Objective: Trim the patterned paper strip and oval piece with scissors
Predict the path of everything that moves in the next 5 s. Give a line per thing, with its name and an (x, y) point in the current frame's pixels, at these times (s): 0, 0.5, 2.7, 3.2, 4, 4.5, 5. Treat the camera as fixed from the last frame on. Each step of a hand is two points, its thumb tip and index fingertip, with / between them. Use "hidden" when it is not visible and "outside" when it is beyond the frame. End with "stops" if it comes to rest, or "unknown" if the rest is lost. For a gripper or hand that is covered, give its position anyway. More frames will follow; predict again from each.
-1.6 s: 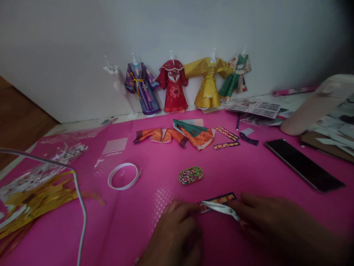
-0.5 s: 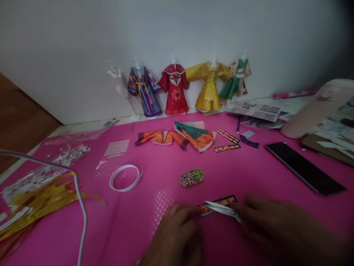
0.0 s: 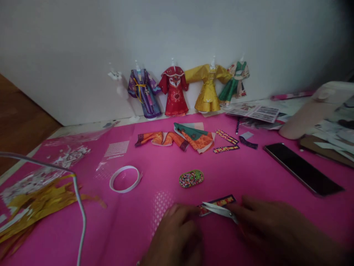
red-handled scissors: (230, 214) (231, 222) hidden (230, 235) stops
left hand: (191, 241)/(203, 244) (198, 223)/(194, 231) (200, 233)/(196, 236) (202, 233)/(195, 237) (202, 233)/(195, 236) (195, 226)/(195, 232) (195, 227)/(196, 220)
right hand: (249, 224)/(226, 216) (254, 234)/(225, 220) unknown

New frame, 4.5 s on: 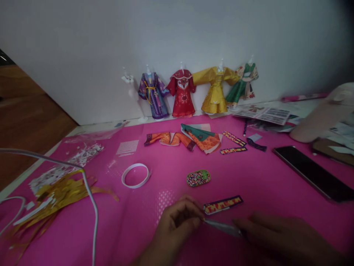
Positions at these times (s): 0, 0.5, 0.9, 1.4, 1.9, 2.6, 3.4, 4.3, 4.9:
left hand: (204, 221)/(203, 226) (203, 222)/(204, 216) (208, 224)/(207, 224) (204, 223)/(203, 229) (204, 223)/(203, 231) (205, 225)/(203, 234) (205, 226)/(204, 237) (205, 227)/(205, 237) (209, 227)/(207, 234)
right hand: (255, 242)/(234, 230) (254, 245)/(234, 234) (252, 245)/(233, 233) (267, 241)/(234, 226) (262, 238)/(235, 227) (264, 238)/(236, 228) unknown

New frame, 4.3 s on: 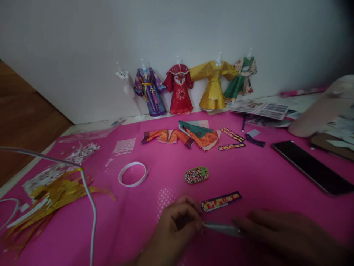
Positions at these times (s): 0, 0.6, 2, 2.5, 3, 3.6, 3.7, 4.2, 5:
red-handled scissors: (237, 231) (237, 231) (238, 230) (237, 229) (237, 229) (239, 223) (239, 221) (240, 210) (237, 210)
left hand: (203, 224)/(203, 234) (207, 225)/(205, 231) (207, 221)/(206, 228) (207, 221)/(204, 229) (207, 219)/(204, 228) (206, 218)/(205, 228) (206, 218)/(206, 228) (202, 228)/(212, 232) (204, 227)/(212, 234)
right hand: (264, 233)/(234, 226) (265, 240)/(234, 228) (263, 238)/(234, 226) (263, 235)/(235, 226) (263, 235)/(235, 225) (267, 240)/(232, 223) (268, 238)/(234, 223) (263, 221)/(240, 216) (256, 217)/(232, 210)

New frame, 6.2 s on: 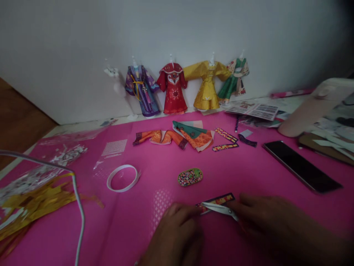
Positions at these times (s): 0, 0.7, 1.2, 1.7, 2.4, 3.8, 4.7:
red-handled scissors: (230, 212) (230, 209) (227, 212) (230, 223) (229, 228) stops
left hand: (196, 234)/(205, 242) (195, 237)/(203, 242) (191, 215)/(193, 214) (195, 223)/(193, 220) (194, 224)/(190, 222) (196, 225)/(192, 224) (195, 225)/(192, 227)
right hand: (250, 219)/(224, 213) (252, 221)/(229, 210) (249, 227)/(221, 212) (255, 242)/(222, 229) (253, 244)/(219, 232) (257, 241)/(224, 228) (253, 235)/(227, 229)

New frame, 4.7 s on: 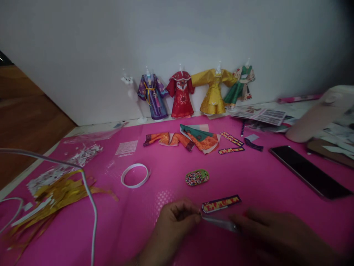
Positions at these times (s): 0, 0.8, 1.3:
left hand: (203, 219)/(200, 220) (206, 215)/(201, 212) (205, 213)/(200, 213)

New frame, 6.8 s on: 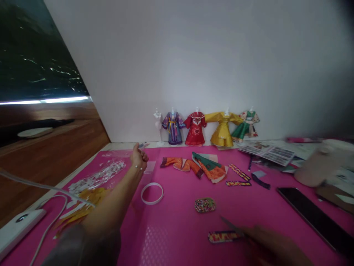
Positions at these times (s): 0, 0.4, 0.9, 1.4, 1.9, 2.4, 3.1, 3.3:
red-handled scissors: hidden (245, 232) (250, 227) (257, 222) (257, 223) (257, 224) (253, 226) (253, 228)
multicolored patterned oval piece: (205, 205) (205, 205) (205, 205) (205, 205) (205, 205) (204, 202) (196, 214) (196, 211)
left hand: (144, 141)/(145, 142) (178, 154)/(183, 163) (197, 175)/(191, 201) (215, 204)/(204, 222) (200, 205)/(198, 194) (201, 208)/(202, 193) (190, 221)/(191, 203) (191, 218)/(192, 200)

